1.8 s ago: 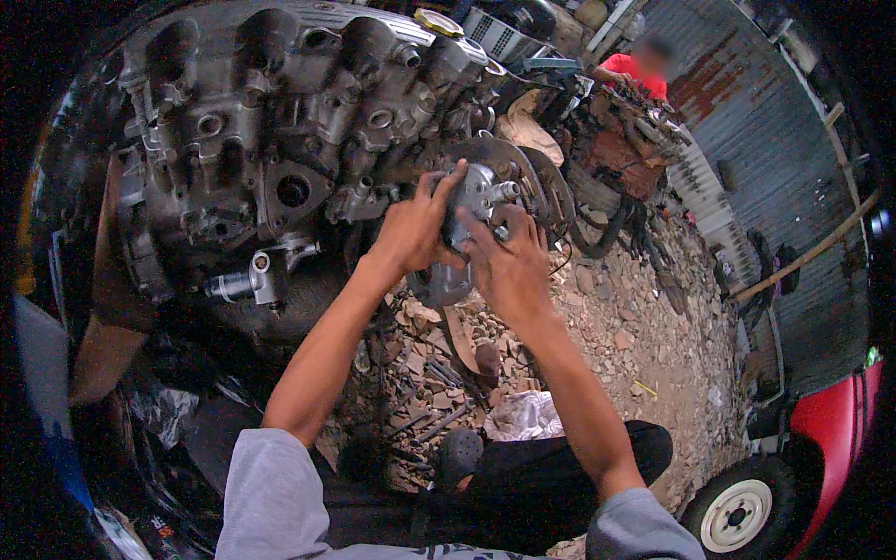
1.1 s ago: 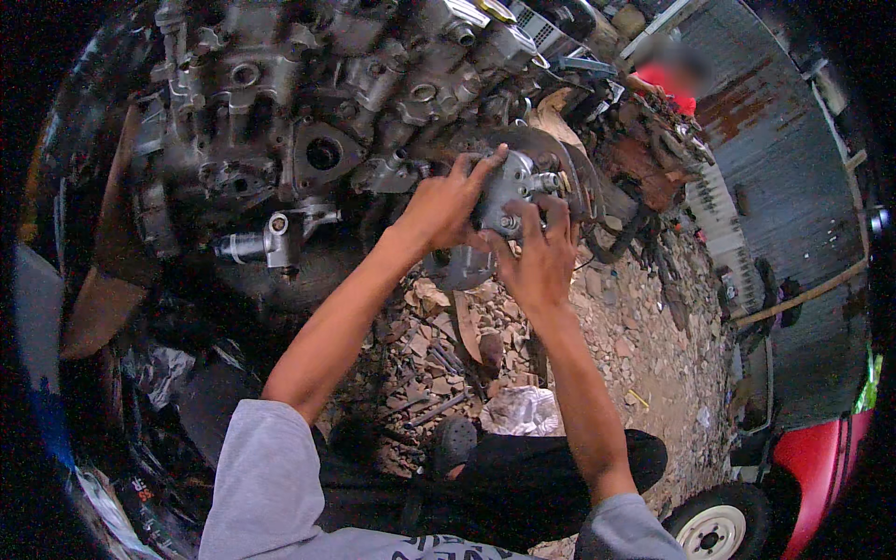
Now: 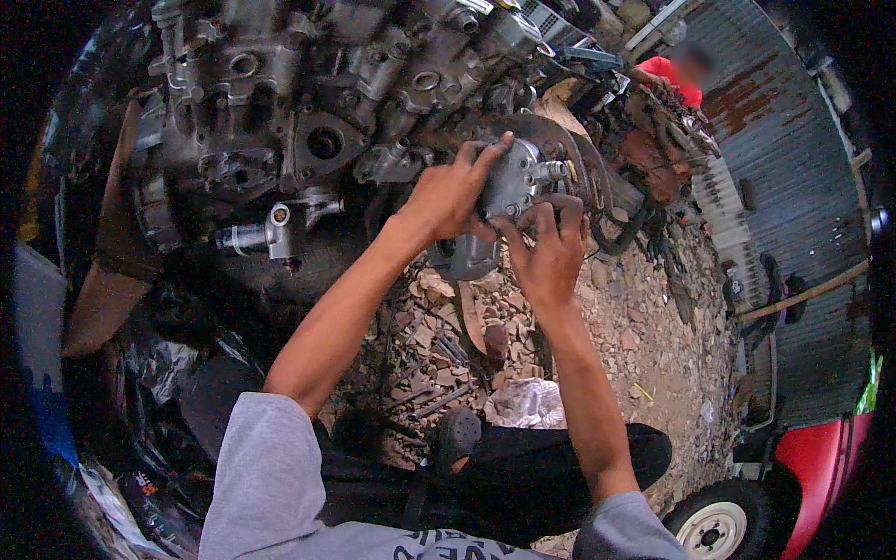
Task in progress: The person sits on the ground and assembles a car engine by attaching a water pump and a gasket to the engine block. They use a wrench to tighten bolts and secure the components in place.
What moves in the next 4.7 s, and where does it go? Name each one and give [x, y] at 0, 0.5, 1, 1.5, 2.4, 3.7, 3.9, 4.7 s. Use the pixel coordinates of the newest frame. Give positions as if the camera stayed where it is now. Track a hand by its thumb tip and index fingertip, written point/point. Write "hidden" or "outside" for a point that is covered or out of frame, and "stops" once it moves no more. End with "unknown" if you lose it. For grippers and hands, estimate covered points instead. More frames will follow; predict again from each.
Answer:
left hand: [482, 238]/[503, 136] [478, 231]/[502, 135] [480, 232]/[501, 134] [478, 231]/[500, 134] [485, 239]/[506, 138] [484, 232]/[501, 135] [491, 215]/[487, 155] [482, 205]/[481, 187]
right hand: [507, 221]/[519, 195] [500, 219]/[514, 201] [501, 218]/[513, 201] [503, 223]/[506, 204] [514, 220]/[518, 204] [525, 224]/[533, 204] [559, 222]/[571, 213] [510, 284]/[518, 277]

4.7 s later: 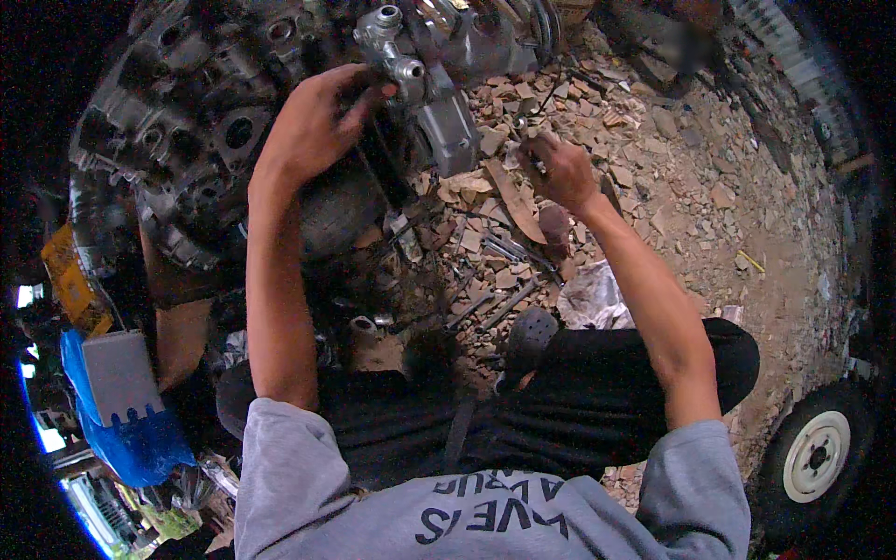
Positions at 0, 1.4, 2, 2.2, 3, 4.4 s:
small silver wrench: hidden hidden hidden hidden [409, 219] [460, 59]
left hand: [378, 96]/[378, 78] [327, 131]/[342, 77] [395, 99]/[381, 81] [370, 163]/[372, 144] [410, 243]/[408, 216] [400, 131]/[400, 115]
right hand: [523, 158]/[527, 147] [523, 247]/[522, 239] [491, 292]/[486, 285] [493, 297]/[494, 292] [436, 200]/[414, 197] [480, 63]/[480, 42]

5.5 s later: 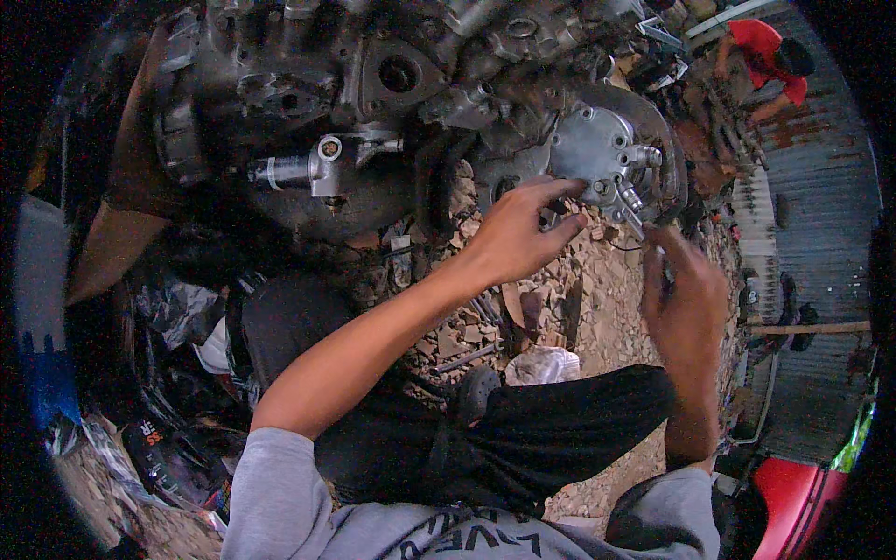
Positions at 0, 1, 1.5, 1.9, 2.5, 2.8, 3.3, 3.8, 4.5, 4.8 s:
silver open-end wrench: hidden hidden hidden hidden [505, 299] [532, 278] [561, 305] [653, 236] [647, 211] [602, 230]
left hand: [581, 222]/[574, 188] [455, 275]/[447, 250] [404, 321]/[396, 300] [402, 325]/[397, 306] [402, 324]/[409, 304] [484, 300]/[476, 268] [531, 299]/[520, 277] [561, 206]/[551, 186] [569, 217]/[565, 183] [583, 224]/[581, 186]
right hand: [659, 253]/[654, 229] [488, 322]/[487, 314] [483, 318]/[483, 315] [501, 319]/[501, 319] [513, 311]/[518, 306] [555, 304]/[556, 289] [583, 331]/[582, 306] [670, 267]/[670, 241] [662, 218]/[666, 195] [590, 266]/[605, 238]

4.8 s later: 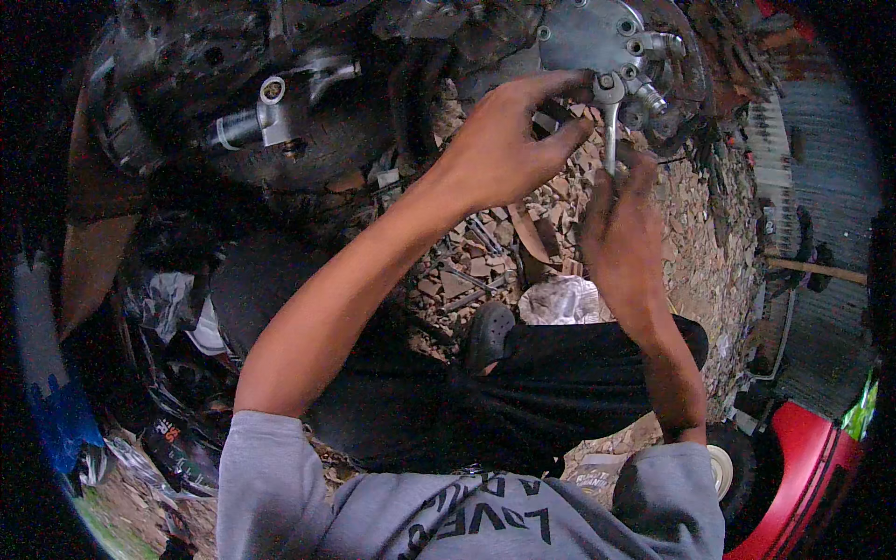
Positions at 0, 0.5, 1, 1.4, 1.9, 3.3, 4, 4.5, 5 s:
silver open-end wrench: [610, 137] [584, 112] [623, 175] [666, 104] [646, 119] [478, 230] [478, 230] hidden hidden
silver combination wrench: hidden hidden hidden hidden hidden hidden hidden [520, 249] [679, 129]
left hand: [585, 128]/[577, 83] [574, 126]/[569, 84] [574, 89]/[575, 72] [576, 93]/[579, 75] [581, 102]/[585, 83] [647, 101]/[618, 98] [617, 75]/[588, 84] [580, 91]/[565, 77] [575, 89]/[567, 75]
right hand: [600, 180]/[615, 147] [530, 168]/[546, 129] [649, 203]/[648, 177] [700, 125]/[701, 103] [681, 156]/[689, 133] [510, 267]/[518, 256] [512, 259]/[515, 254] [559, 270]/[528, 253] [698, 151]/[697, 133]

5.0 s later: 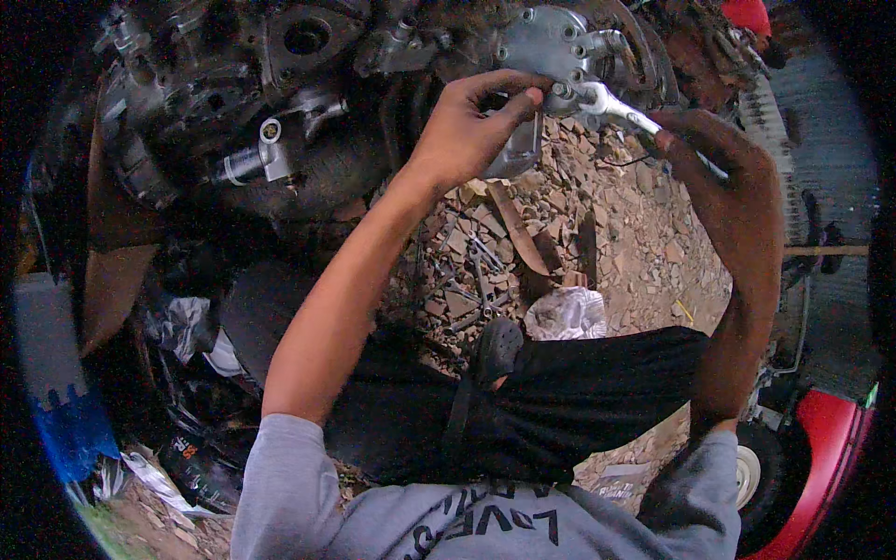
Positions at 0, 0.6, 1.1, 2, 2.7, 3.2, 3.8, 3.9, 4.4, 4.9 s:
silver combination wrench: [647, 125] [609, 129] [549, 109] [576, 20] [638, 41] [620, 55] [615, 68] [616, 80] [608, 106] [699, 79]
left hand: [544, 101]/[540, 89] [554, 105]/[549, 97] [535, 83]/[539, 70] [495, 42]/[498, 44] [575, 114]/[568, 73] [566, 112]/[565, 71] [556, 118]/[562, 74] [557, 118]/[549, 74] [568, 129]/[553, 69] [570, 133]/[538, 6]
right hand: [666, 143]/[666, 126] [630, 154]/[632, 135] [480, 119]/[488, 98] [582, 29]/outside [679, 52]/[639, 33] [670, 44]/[666, 13] [639, 80]/[656, 78] [635, 103]/[660, 107] [639, 123]/[639, 110] [715, 94]/[710, 73]

